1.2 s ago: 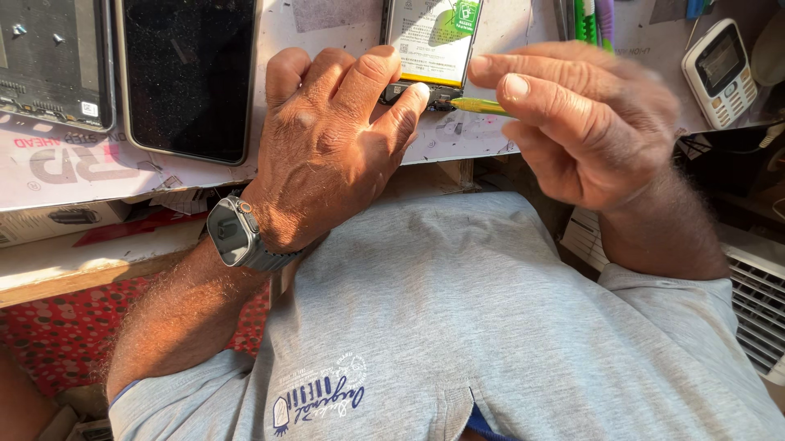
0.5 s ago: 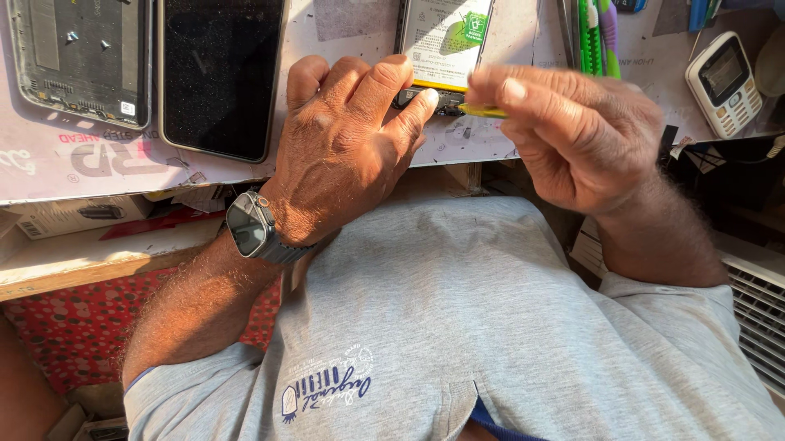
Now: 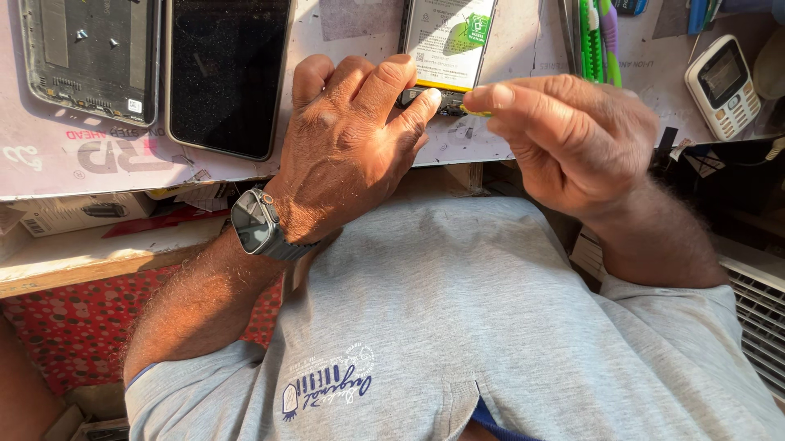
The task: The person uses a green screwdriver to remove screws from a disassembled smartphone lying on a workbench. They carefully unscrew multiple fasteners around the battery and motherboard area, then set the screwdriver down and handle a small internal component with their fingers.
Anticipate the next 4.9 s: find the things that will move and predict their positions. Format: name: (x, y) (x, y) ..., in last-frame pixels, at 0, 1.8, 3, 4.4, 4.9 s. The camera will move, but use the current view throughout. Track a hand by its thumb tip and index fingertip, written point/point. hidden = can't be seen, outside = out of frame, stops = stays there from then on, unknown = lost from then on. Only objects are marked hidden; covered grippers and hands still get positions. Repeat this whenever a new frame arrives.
green screwdriver: (481, 111) hidden (503, 34) (509, 102) (473, 89)
opened smartphone with exposed battery: (448, 34) outside outside outside (447, 21)
left hand: (413, 136)/(424, 102) (409, 149)/(404, 137) (382, 83)/(370, 88) (406, 134)/(391, 119) (406, 136)/(403, 111)

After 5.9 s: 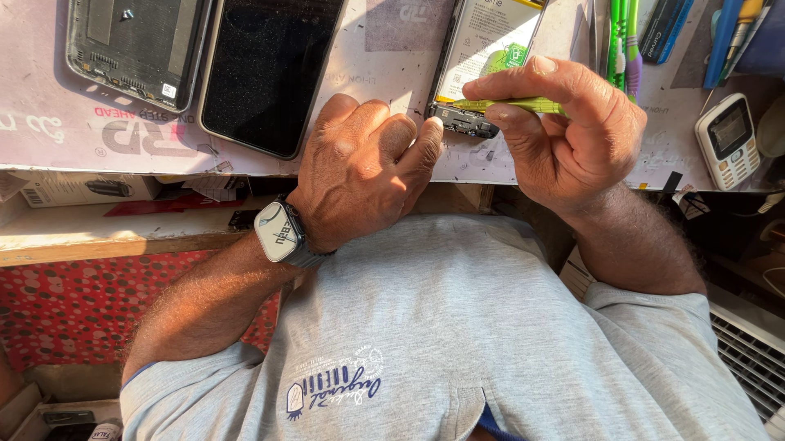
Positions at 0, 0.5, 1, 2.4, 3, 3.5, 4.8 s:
green screwdriver: (513, 107) (488, 115) hidden (486, 95) outside outside outside
opened smartphone with exposed battery: (489, 44) (488, 43) (493, 41) (481, 27) (468, 11) stops
left hand: (430, 149)/(435, 126) (431, 153)/(436, 122) (437, 152)/(441, 120) (433, 157)/(440, 118) (427, 165)/(419, 157) (422, 165)/(417, 159) (156, 17)/outside
right hand: (489, 117)/(528, 63) (463, 141)/(488, 78) (465, 125)/(479, 84) (476, 88)/(491, 39) outside outside outside

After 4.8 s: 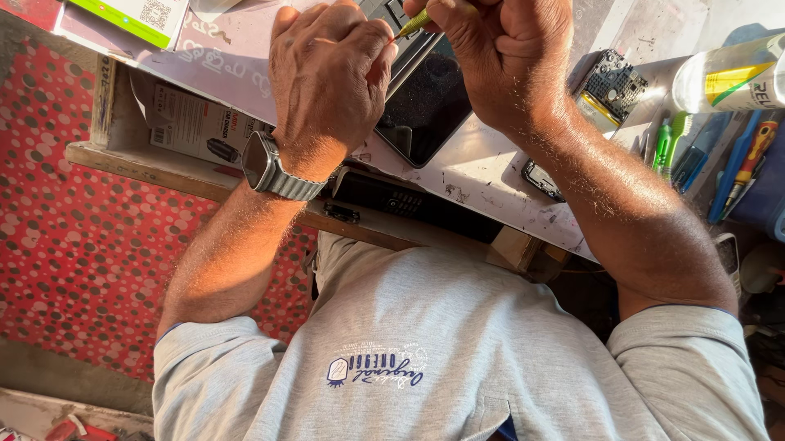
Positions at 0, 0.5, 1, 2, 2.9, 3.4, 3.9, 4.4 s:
green screwdriver: (417, 22) (457, 24) (618, 78) (694, 196) (693, 189) (687, 216) (656, 232) (648, 226)
opened smartphone with exposed battery: (596, 113) (596, 113) (596, 113) (596, 113) (596, 113) (600, 154) (588, 150) (587, 149)
left hand: (389, 48)/(387, 34) (350, 11)/(346, 20) (431, 40)/(406, 59) (588, 173)/(562, 164) (575, 167)/(562, 166) (562, 182)/(583, 150) (541, 197)/(561, 178) (541, 198)/(562, 177)
right hand: (445, 8)/(446, 4) (501, 5)/(499, 1) (622, 99)/(696, 26) (687, 210)/(776, 175) (681, 199)/(778, 167) (670, 222)/(753, 199) (640, 242)/(707, 224) (630, 239)/(698, 216)

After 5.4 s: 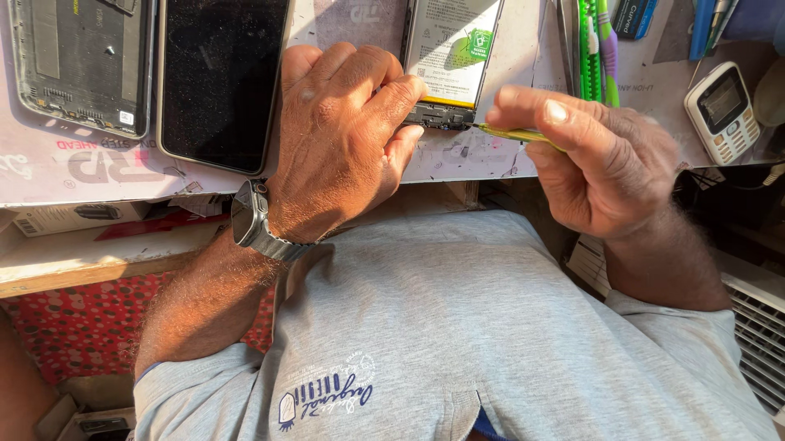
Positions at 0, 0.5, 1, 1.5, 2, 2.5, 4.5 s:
green screwdriver: (521, 135) (501, 135) (507, 137) (497, 129) (506, 127) (530, 106) outside
opened smartphone with exposed battery: (450, 43) (455, 18) (467, 4) (450, 39) (450, 44) (447, 46) (437, 5)
left hand: (413, 133)/(416, 95) (420, 130)/(421, 100) (422, 136)/(426, 105) (420, 136)/(419, 105) (415, 134)/(415, 107) (417, 129)/(413, 108) (416, 170)/(408, 163)
right hand: (505, 160)/(528, 118) (507, 150)/(515, 126) (495, 165)/(515, 125) (495, 153)/(521, 123) (506, 141)/(526, 107) (522, 117)/(533, 78) outside

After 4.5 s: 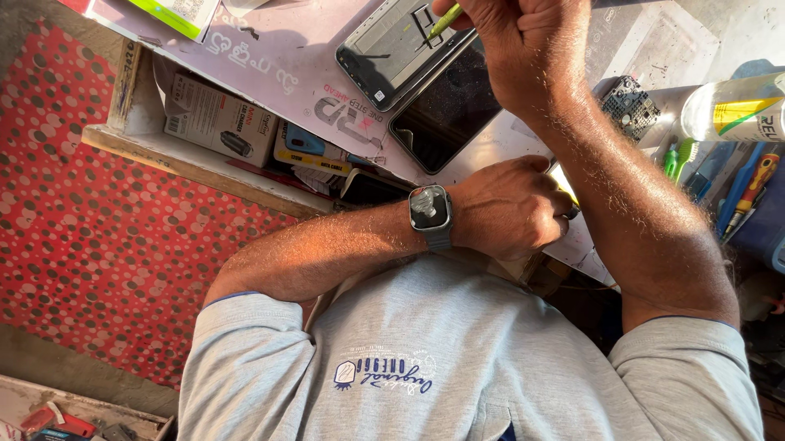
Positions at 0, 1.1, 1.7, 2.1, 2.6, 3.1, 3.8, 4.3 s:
green screwdriver: (448, 18) (669, 140) (693, 168) (712, 215) (700, 206) (698, 210) (654, 238) (624, 229)
opened smartphone with exposed battery: (617, 123) (617, 123) (617, 123) (617, 123) (617, 123) (617, 123) (617, 123) (602, 176)
left hand: (539, 236)/(537, 228) (564, 165)/(585, 146) (586, 174)/(590, 166) (600, 193)/(585, 183) (598, 193)/(580, 184) (593, 191)/(580, 184) (525, 201)/(543, 177) (536, 210)/(548, 172)
right hand: outside/(455, 2) (719, 132)/(725, 103) (742, 165)/(765, 131) (721, 226)/outside (703, 217)/(780, 178) (696, 223)/(779, 186) (650, 254)/(718, 225) (606, 232)/(658, 208)

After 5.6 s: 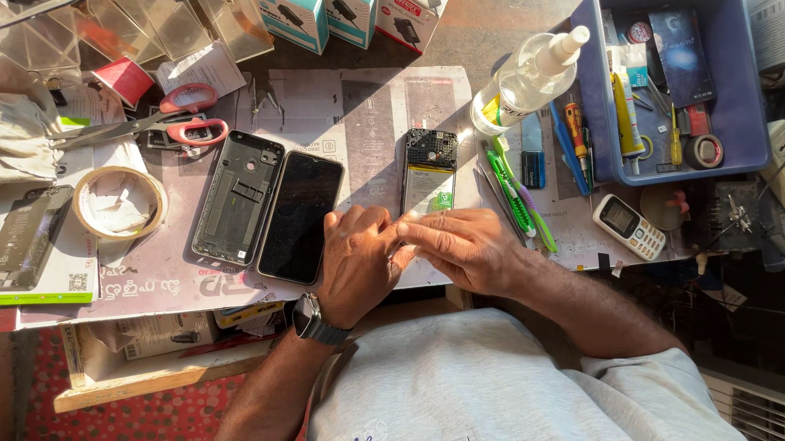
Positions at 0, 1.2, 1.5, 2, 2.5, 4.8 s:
green screwdriver: hidden (413, 242) (440, 228) (481, 204) (494, 238) hidden
opened smartphone with exposed battery: (429, 186) (429, 189) (431, 185) (429, 199) (428, 206) (401, 218)
left hand: (417, 254)/(407, 226) (419, 257)/(408, 234) (418, 247)/(418, 215) (420, 258)/(413, 220) (415, 253)/(415, 230) (229, 246)/(163, 216)
right hand: (417, 256)/(401, 227) (412, 252)/(401, 219) (410, 251)/(403, 228) (480, 208)/(479, 186) (497, 241)/(504, 219) (242, 167)/(248, 160)

